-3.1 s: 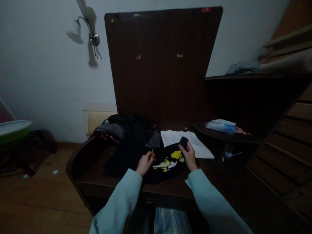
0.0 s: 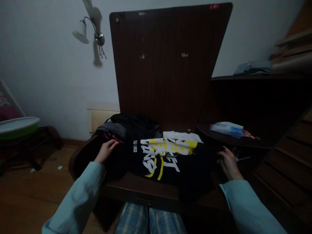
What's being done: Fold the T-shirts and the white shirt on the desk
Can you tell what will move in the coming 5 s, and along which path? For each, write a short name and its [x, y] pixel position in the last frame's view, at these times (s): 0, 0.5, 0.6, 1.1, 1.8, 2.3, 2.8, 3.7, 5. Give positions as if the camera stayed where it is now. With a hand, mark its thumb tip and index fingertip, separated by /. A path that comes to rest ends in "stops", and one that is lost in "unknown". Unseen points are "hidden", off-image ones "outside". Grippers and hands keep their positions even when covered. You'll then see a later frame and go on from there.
black T-shirt with white and yellow print: [161, 159] [161, 165] [161, 166] [167, 175] [137, 123] stops
white shirt: [186, 137] [186, 137] [186, 137] [186, 137] [186, 137] [193, 144] [193, 144] [170, 155] [167, 155]
left hand: [119, 143]/[117, 146] [117, 170]/[120, 155] [116, 174]/[119, 156] [123, 193]/[136, 181] [132, 143]/[131, 134] [156, 155]/[158, 152] [156, 156]/[156, 152] [155, 149]/[154, 149] [154, 150]/[155, 150]
right hand: [215, 151]/[216, 147] [205, 170]/[203, 160] [202, 176]/[199, 163] [207, 159]/[204, 152] [174, 143]/[176, 135] [184, 146]/[181, 145] [196, 145]/[196, 141] [172, 152]/[169, 150] [172, 153]/[168, 150]

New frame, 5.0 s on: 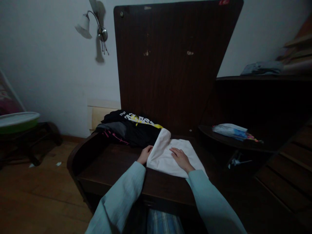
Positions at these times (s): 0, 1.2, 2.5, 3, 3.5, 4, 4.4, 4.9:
white shirt: [172, 156] [172, 157] [174, 158] [169, 161] [170, 167] [182, 167] [190, 156] [195, 174]
left hand: [155, 150]/[156, 150] [155, 150]/[156, 150] [163, 151]/[164, 155] [158, 153]/[161, 151] [166, 161]/[170, 154] [186, 174]/[174, 162] [161, 160]/[158, 160] [175, 211]/[175, 202]
right hand: [173, 153]/[169, 150] [173, 152]/[171, 154] [173, 167]/[168, 157] [174, 157]/[171, 158] [174, 156]/[172, 153] [193, 139]/[193, 142] [219, 137]/[220, 139] [228, 149]/[229, 148]

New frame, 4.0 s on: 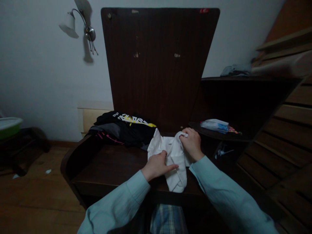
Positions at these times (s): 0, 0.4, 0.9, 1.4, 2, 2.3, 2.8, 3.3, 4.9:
white shirt: [172, 159] [178, 149] [182, 164] [180, 170] [179, 169] [177, 164] [163, 160] [165, 162] [163, 165]
left hand: [177, 167]/[167, 157] [155, 156]/[153, 156] [169, 198]/[169, 191] [174, 166]/[173, 158] [168, 161]/[169, 159] [154, 136]/[155, 139] [111, 136]/[109, 136] [138, 159]/[137, 158] [118, 158]/[120, 159]
right hand: [182, 135]/[183, 137] [204, 131]/[205, 133] [212, 142]/[214, 140] [191, 170]/[181, 164] [188, 174]/[184, 175] [201, 162]/[201, 166] [216, 149]/[212, 149] [192, 163]/[192, 164] [203, 151]/[204, 154]

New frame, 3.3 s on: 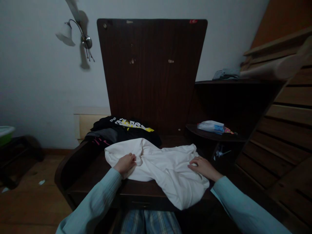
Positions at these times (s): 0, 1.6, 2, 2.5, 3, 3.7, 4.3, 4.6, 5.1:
white shirt: [163, 166] [161, 169] [158, 162] [162, 162] [159, 166] [160, 164] [160, 164] [160, 164] [165, 180]
left hand: [135, 164]/[135, 162] [115, 164]/[117, 165] [102, 141]/[103, 141] [107, 146]/[108, 146] [109, 178]/[110, 162] [114, 165]/[113, 164] [114, 163]/[113, 157] [115, 165]/[113, 153] [125, 185]/[135, 184]
right hand: [190, 165]/[190, 166] [201, 153]/[201, 156] [211, 140]/[212, 141] [210, 142]/[209, 141] [201, 177]/[197, 162] [193, 165]/[197, 164] [198, 162]/[201, 157] [199, 160]/[202, 157] unknown

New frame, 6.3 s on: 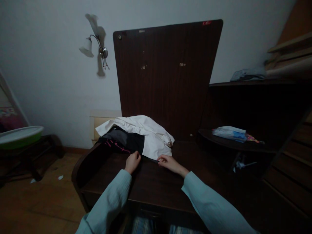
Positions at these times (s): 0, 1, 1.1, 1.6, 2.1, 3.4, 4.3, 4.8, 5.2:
left hand: [140, 156]/[139, 158] [146, 158]/[147, 163] [147, 158]/[147, 163] [158, 173]/[156, 162] unknown
right hand: [159, 162]/[158, 161] [163, 159]/[160, 156] [175, 161]/[171, 156] [165, 176]/[165, 163] unknown

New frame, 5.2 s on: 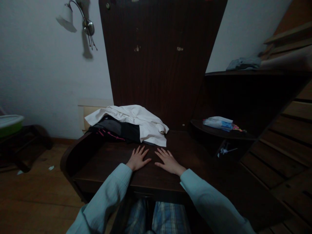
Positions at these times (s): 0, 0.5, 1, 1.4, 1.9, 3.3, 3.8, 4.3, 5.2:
white shirt: [136, 118] [136, 118] [136, 118] [136, 118] [136, 118] [140, 139] [159, 154] [158, 152] [156, 160]

